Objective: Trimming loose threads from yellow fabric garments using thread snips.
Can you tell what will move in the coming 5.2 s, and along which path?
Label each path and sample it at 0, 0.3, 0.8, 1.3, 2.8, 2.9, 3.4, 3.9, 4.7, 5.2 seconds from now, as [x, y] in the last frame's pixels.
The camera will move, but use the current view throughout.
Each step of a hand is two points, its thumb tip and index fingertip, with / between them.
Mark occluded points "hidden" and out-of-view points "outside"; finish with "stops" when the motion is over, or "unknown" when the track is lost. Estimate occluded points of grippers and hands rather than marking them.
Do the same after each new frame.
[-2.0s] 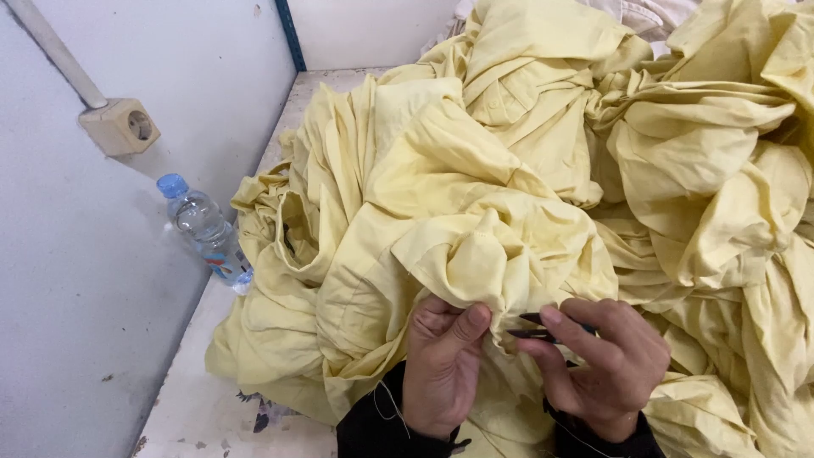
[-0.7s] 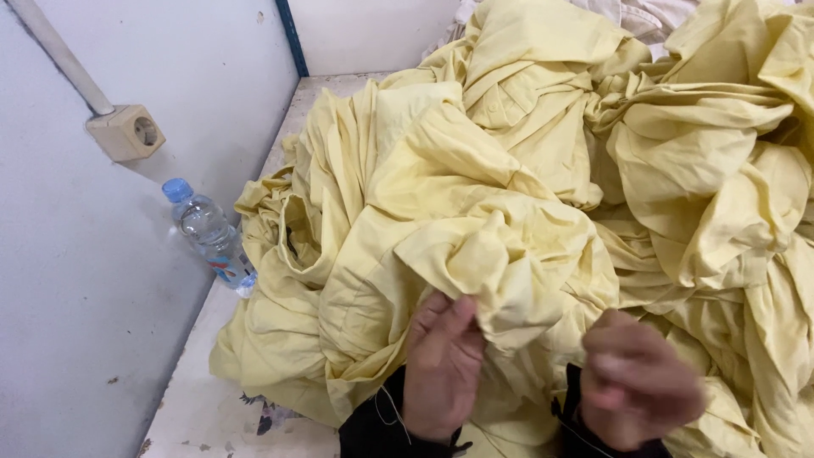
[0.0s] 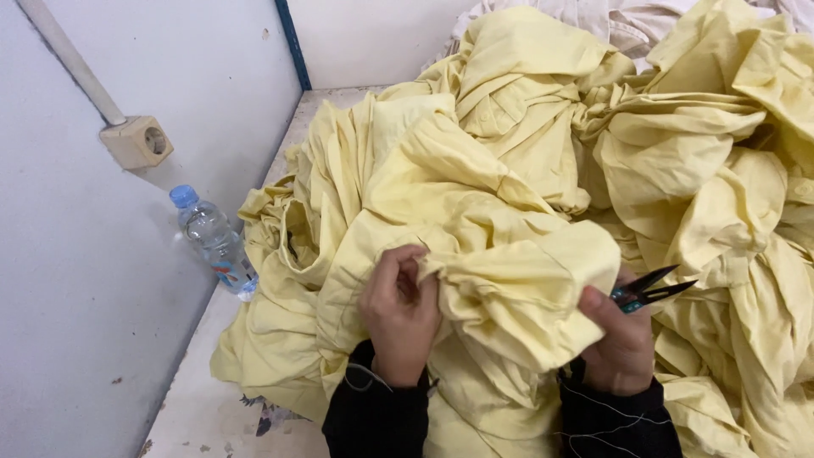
thread snips: [642, 291] [629, 292] [595, 299] [581, 289] [493, 364] [515, 377] [522, 345] [553, 314] [548, 298] [588, 319]
yellow collared shirt: [477, 261] [481, 261] [472, 260] [474, 257] [463, 260] [462, 259] [458, 257] [461, 258] [464, 253] [457, 268]
left hand: [423, 267]/[427, 254] [481, 337]/[484, 288] [446, 270]/[434, 247] [420, 282]/[448, 282] [419, 250]/[422, 249] [422, 253]/[425, 249] [430, 265]/[417, 270] [480, 284]/[467, 282] [494, 293]/[458, 299] [347, 316]/[350, 285]
right hand: [580, 296]/[572, 246] [562, 301]/[553, 245] [543, 265]/[549, 250] [520, 269]/[538, 254] [461, 329]/[457, 316] [480, 348]/[463, 333] [482, 326]/[470, 307] [499, 295]/[504, 287] [511, 271]/[509, 278] [544, 333]/[531, 338]

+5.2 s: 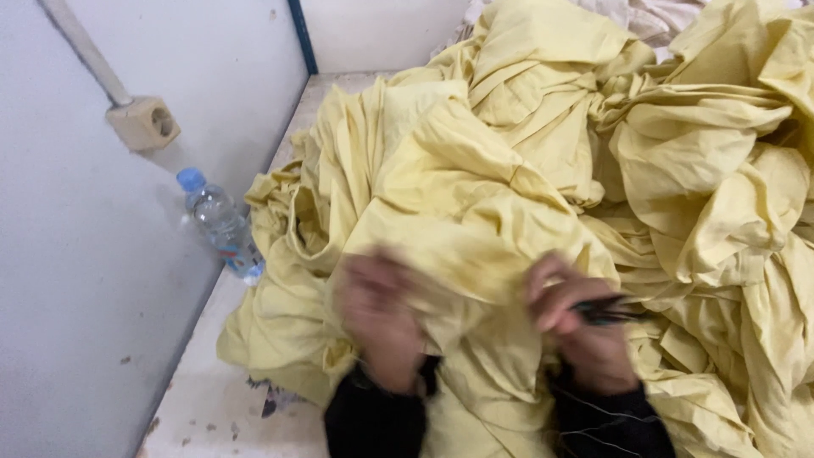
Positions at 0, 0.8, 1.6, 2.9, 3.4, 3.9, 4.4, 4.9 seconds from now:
thread snips: [603, 310] [766, 327] outside [749, 410] [635, 367] [601, 372] [638, 453] [588, 420]
yellow collared shirt: [468, 254] [479, 352] [418, 342] [436, 441] [432, 430] outside outside outside
left hand: [354, 299]/[357, 268] [293, 262]/[268, 240] [303, 232]/[303, 213] [316, 342]/[250, 288] [309, 321]/[309, 306] [499, 439]/[458, 255] [506, 421]/[479, 448] [490, 410]/[480, 417]
right hand: [557, 323]/[542, 327] [681, 285]/[710, 282] outside/[549, 405] [694, 355]/[700, 373] [573, 348]/[556, 325] [525, 370]/[523, 358] [547, 446]/[565, 384] [565, 432]/[587, 386]

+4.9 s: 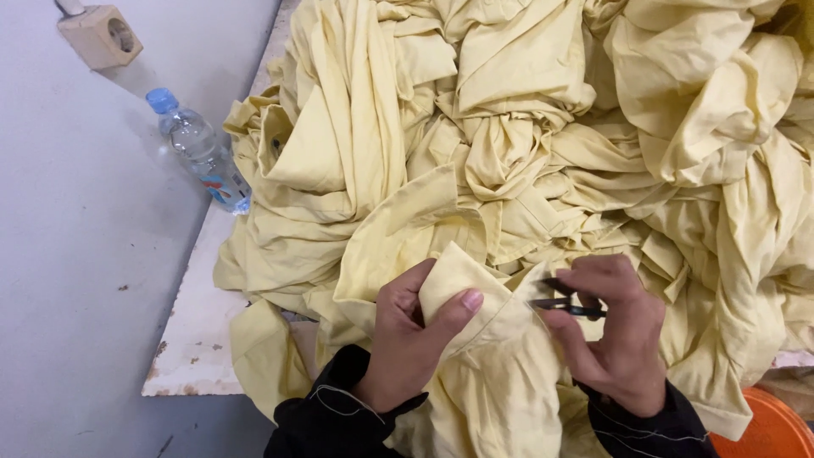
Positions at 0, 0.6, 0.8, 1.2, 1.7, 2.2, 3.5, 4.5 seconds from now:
thread snips: [568, 300] [557, 302] [591, 301] [705, 226] [551, 329] [561, 347] [534, 362] [502, 331]
yellow collared shirt: [490, 356] [492, 355] [494, 357] [497, 323] [466, 361] [467, 350] [469, 362] [468, 373]
left hand: [477, 293]/[468, 301] [481, 299]/[479, 297] [487, 297]/[485, 297] [410, 271]/[399, 271] [471, 268]/[479, 289] [440, 272]/[474, 264] [458, 279]/[462, 302] [507, 248]/[483, 282]
right hand: [546, 312]/[569, 271] [560, 308]/[571, 299] [529, 334]/[562, 241] [670, 188]/[691, 196] [480, 329]/[492, 283] [534, 390]/[520, 328] [497, 340]/[488, 343] [504, 339]/[505, 314]

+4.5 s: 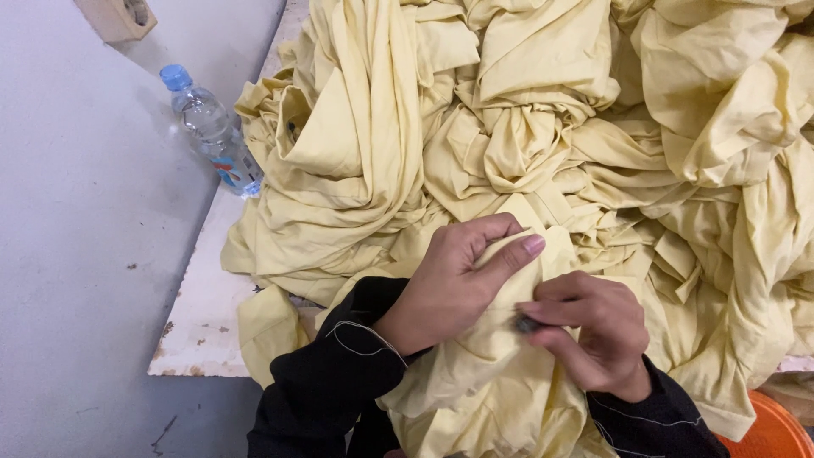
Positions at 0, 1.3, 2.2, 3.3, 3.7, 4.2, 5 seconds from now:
thread snips: [528, 323] [669, 266] [551, 256] [484, 295] [484, 294] [501, 311] [510, 298]
yellow collared shirt: [496, 363] [498, 341] [491, 346] [477, 363] [480, 366] [483, 367] [481, 373]
left hand: [541, 238]/[513, 273] [445, 286]/[416, 279] [442, 296]/[441, 277] [469, 296]/[459, 292] [463, 290]/[458, 295] [452, 296]/[459, 278] [465, 298]/[470, 282]
right hand: [529, 331]/[530, 306] [620, 264]/[617, 254] [518, 241]/[517, 222] [469, 306]/[475, 283] [480, 304]/[487, 292] [472, 277]/[470, 268] [481, 325]/[498, 265]

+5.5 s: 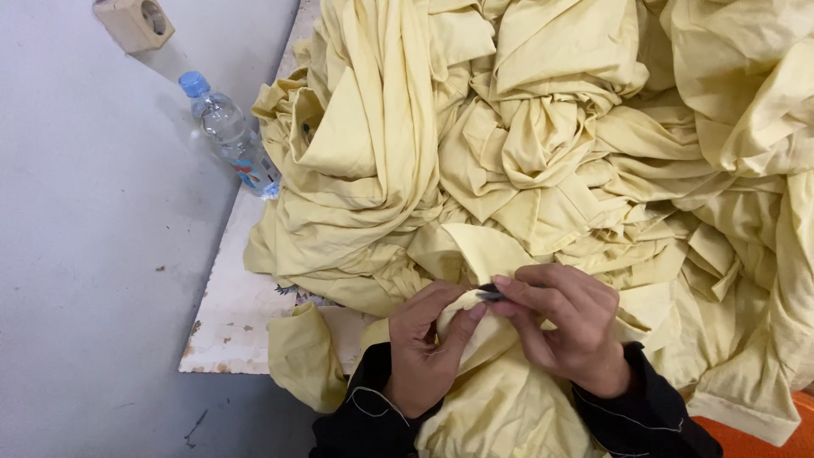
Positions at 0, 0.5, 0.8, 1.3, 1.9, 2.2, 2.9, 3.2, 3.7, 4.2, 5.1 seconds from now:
thread snips: [493, 293] [546, 259] [587, 405] [514, 362] [521, 345] [530, 304] [501, 294] [519, 325] [541, 306] [513, 296] [521, 308]
yellow collared shirt: [496, 382] [501, 375] [493, 362] [491, 400] [493, 394] [493, 376] [499, 377] [499, 384] [498, 375] [499, 377] [485, 374]
left hand: [480, 304]/[487, 286] [468, 303]/[471, 295] [444, 226]/[446, 243] [471, 305]/[472, 271] [486, 319]/[499, 305] [477, 322]/[481, 278] [476, 329]/[469, 279] [485, 332]/[494, 288] [449, 318]/[464, 279] [452, 321]/[461, 278] [471, 302]/[461, 302]
right hand: [492, 302]/[502, 281] [523, 286]/[516, 238] [533, 352]/[550, 344] [487, 370]/[484, 337] [508, 306]/[496, 309] [512, 312]/[530, 278] [487, 304]/[500, 283] [481, 330]/[493, 294] [517, 341]/[534, 280] [494, 305]/[507, 288] [513, 295]/[498, 292]

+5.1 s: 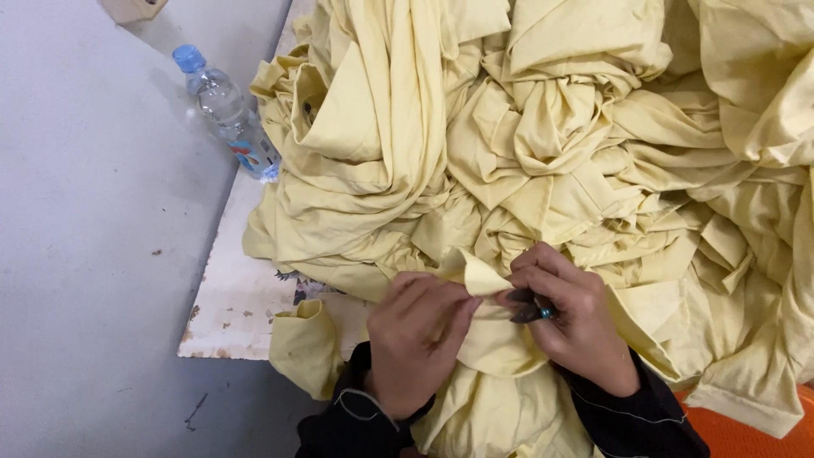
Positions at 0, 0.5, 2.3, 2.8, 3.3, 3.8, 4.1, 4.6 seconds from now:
thread snips: [533, 307] [537, 295] [568, 410] [584, 381] [571, 274] [582, 278] [700, 322] [584, 273]
yellow collared shirt: [496, 375] [500, 374] [499, 356] [506, 329] [505, 328] [511, 332] [509, 330] [514, 324]
left hand: [484, 302]/[473, 301] [479, 310]/[484, 304] [435, 337]/[433, 342] [476, 267]/[482, 230] [484, 308]/[469, 267] [492, 294]/[484, 261] [479, 271]/[463, 237] [512, 288]/[496, 250]
right hand: [524, 293]/[509, 289] [513, 296]/[515, 264] [542, 347]/[547, 339] [533, 348]/[529, 333] [543, 241]/[556, 241] [542, 257]/[543, 250] [643, 310]/[629, 332] [538, 286]/[568, 249]

